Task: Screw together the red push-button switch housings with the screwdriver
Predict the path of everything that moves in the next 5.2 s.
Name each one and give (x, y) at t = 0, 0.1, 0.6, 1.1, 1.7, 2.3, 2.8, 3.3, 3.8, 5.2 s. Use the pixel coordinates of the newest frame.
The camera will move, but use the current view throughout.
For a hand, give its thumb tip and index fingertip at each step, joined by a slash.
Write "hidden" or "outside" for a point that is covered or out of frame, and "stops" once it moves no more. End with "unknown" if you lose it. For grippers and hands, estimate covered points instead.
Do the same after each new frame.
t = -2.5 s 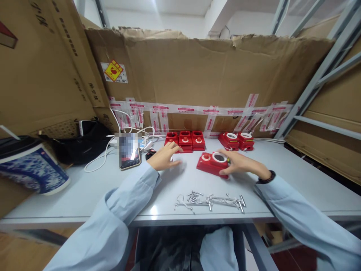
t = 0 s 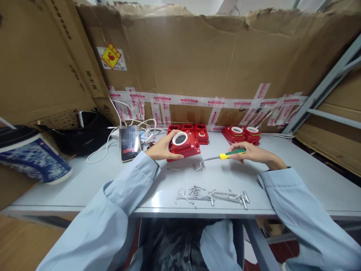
red push-button switch housing with white ring: (183, 145) (181, 141) (181, 145) (189, 158) (191, 159) (191, 159) (191, 159) (191, 159) (191, 159) (193, 161)
green and yellow screwdriver: (225, 156) (221, 155) (215, 161) (223, 164) (223, 164) (230, 159) (237, 149) (237, 149) (235, 152) (220, 145)
metal pin with white cord: (199, 166) (199, 166) (199, 166) (199, 166) (199, 166) (203, 171) (217, 155) hidden hidden hidden
left hand: (183, 157)/(184, 135) (183, 151)/(182, 130) (185, 156)/(185, 136) (195, 167)/(196, 150) (192, 173)/(188, 173) (189, 163)/(185, 166) (194, 146)/(190, 148) (222, 184)/(219, 183) (222, 194)/(220, 189) (194, 170)/(196, 148)
right hand: (231, 159)/(231, 157) (228, 158)/(226, 156) (220, 164)/(215, 161) (229, 167)/(223, 164) (229, 167)/(222, 164) (235, 160)/(230, 158) (240, 150)/(239, 150) (239, 150)/(238, 149) (237, 152)/(237, 150) (218, 131)/(223, 137)

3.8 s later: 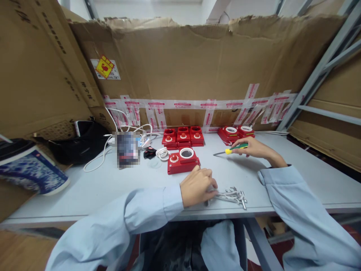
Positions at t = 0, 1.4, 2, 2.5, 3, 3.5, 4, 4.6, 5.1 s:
green and yellow screwdriver: (230, 151) (213, 146) (210, 149) (206, 146) (203, 145) (203, 146) (203, 148) (206, 149) (207, 151)
left hand: (217, 194)/(216, 189) (189, 173)/(191, 150) stops
right hand: (231, 151)/(232, 150) (210, 133)/(215, 138) (208, 136)/(213, 142) (200, 132)/(207, 128) (197, 138)/(199, 134) (201, 140)/(204, 140) (204, 143)/(201, 143) (198, 136)/(205, 130) (199, 139)/(202, 131)

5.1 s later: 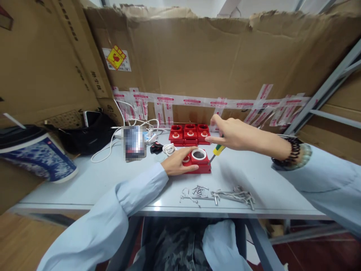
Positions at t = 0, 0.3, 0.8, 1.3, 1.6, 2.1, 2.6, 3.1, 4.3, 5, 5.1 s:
green and yellow screwdriver: (218, 150) (213, 148) (216, 146) (216, 147) (217, 148) (210, 142) (214, 143) (215, 142) (218, 140) (215, 158) (215, 159)
right hand: (211, 138)/(213, 129) (209, 143)/(201, 128) (212, 142)/(206, 128) (208, 138)/(208, 122) (211, 147)/(204, 128) (205, 142)/(205, 129) (212, 135)/(211, 127) (213, 133)/(215, 125) (217, 133)/(218, 118) (208, 164)/(210, 165) (208, 163)/(210, 165)

